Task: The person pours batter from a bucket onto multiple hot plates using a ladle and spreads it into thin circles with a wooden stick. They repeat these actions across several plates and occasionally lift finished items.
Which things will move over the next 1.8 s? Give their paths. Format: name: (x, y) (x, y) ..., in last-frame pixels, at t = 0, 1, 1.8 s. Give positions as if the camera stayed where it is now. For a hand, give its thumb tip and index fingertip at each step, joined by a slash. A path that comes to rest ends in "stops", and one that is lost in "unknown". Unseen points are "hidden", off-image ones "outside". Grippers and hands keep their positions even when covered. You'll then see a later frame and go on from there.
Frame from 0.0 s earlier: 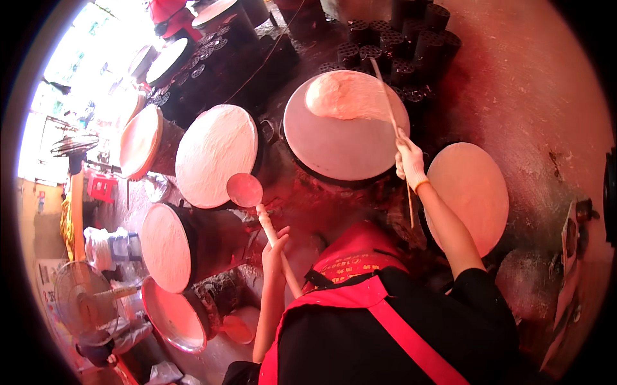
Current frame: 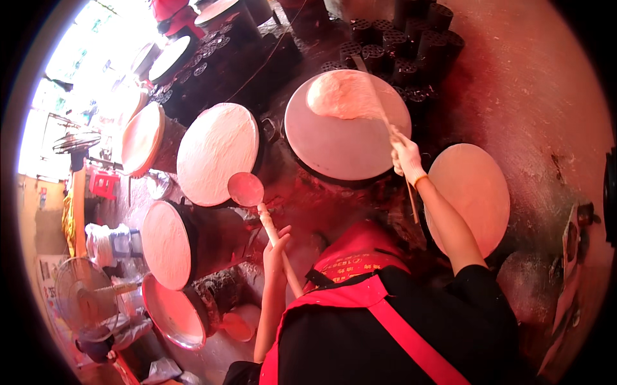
metal ladle with wooden handle: (266, 220) (276, 249) (262, 251)
long wooden spreading stick: (393, 137) (363, 127) (373, 193)
left hand: (288, 237)/(289, 229) (299, 262)/(298, 256) (275, 266)/(277, 260)
right hand: (390, 140)/(388, 131) (378, 133)/(369, 131) (371, 210)/(363, 200)

